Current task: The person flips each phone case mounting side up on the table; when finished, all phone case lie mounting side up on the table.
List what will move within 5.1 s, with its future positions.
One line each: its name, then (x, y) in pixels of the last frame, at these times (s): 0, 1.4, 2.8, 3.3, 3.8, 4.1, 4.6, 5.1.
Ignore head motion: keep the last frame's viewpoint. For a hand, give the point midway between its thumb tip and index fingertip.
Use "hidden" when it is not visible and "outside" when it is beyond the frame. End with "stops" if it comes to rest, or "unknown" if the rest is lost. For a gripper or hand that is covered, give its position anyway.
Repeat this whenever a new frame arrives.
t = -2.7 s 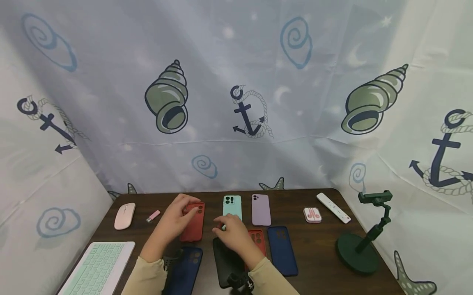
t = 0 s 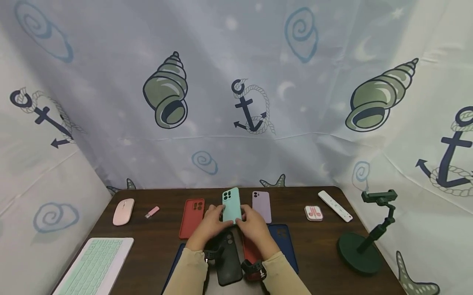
left hand: (223, 213) (224, 204) (217, 211) (216, 217) (224, 213) (234, 209) (246, 210) (249, 214)
right hand: (232, 212) (224, 217) (227, 217) (227, 219) (229, 215) (240, 210) (259, 208) (259, 212)

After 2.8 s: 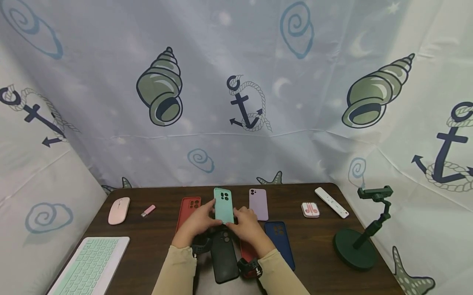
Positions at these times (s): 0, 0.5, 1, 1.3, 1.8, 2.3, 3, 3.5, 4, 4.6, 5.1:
left hand: (213, 209) (213, 216) (220, 211) (231, 207) (243, 208) (246, 212) (246, 211) (247, 210) (251, 208) (251, 205) (249, 203)
right hand: (224, 215) (224, 217) (226, 213) (236, 208) (256, 206) (256, 209) (257, 207) (257, 205) (254, 203) (251, 201) (252, 209)

